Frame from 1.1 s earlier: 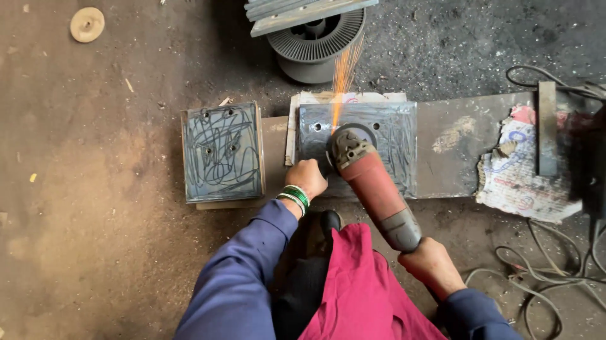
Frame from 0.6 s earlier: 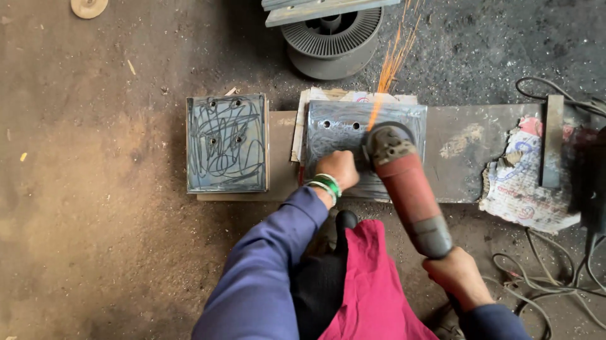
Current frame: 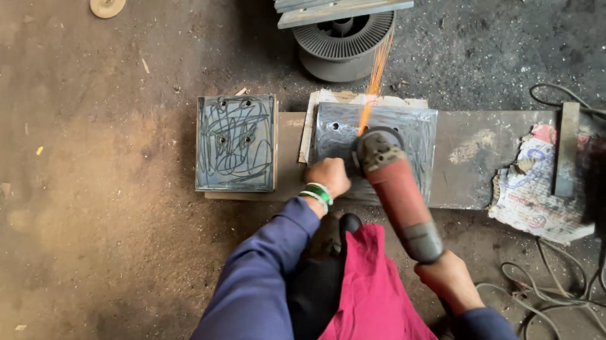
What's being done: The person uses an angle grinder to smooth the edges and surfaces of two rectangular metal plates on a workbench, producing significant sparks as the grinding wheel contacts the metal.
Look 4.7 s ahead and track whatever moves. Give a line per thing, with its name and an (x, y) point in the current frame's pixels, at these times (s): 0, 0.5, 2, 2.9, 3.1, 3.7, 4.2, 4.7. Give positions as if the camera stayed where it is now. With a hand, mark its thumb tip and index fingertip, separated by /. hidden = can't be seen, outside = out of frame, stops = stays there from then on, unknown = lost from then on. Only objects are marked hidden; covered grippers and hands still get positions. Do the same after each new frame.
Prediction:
red angle grinder: (399, 194) (391, 209) (447, 260) (431, 240) (412, 233) (458, 222) (493, 217) (476, 198)
left hand: (340, 177)/(339, 175) (339, 199)/(331, 193) (382, 225)/(386, 211) (389, 193)/(387, 191) (384, 191)/(381, 186) (488, 184)/(481, 175) (585, 175)/(579, 161) outside
right hand: (420, 268)/(427, 272) (422, 285)/(430, 283) (438, 333)/(443, 329) (412, 303)/(419, 296) (395, 296)/(400, 286) (422, 284)/(452, 260) (444, 264)/(447, 246) (440, 260)/(434, 253)

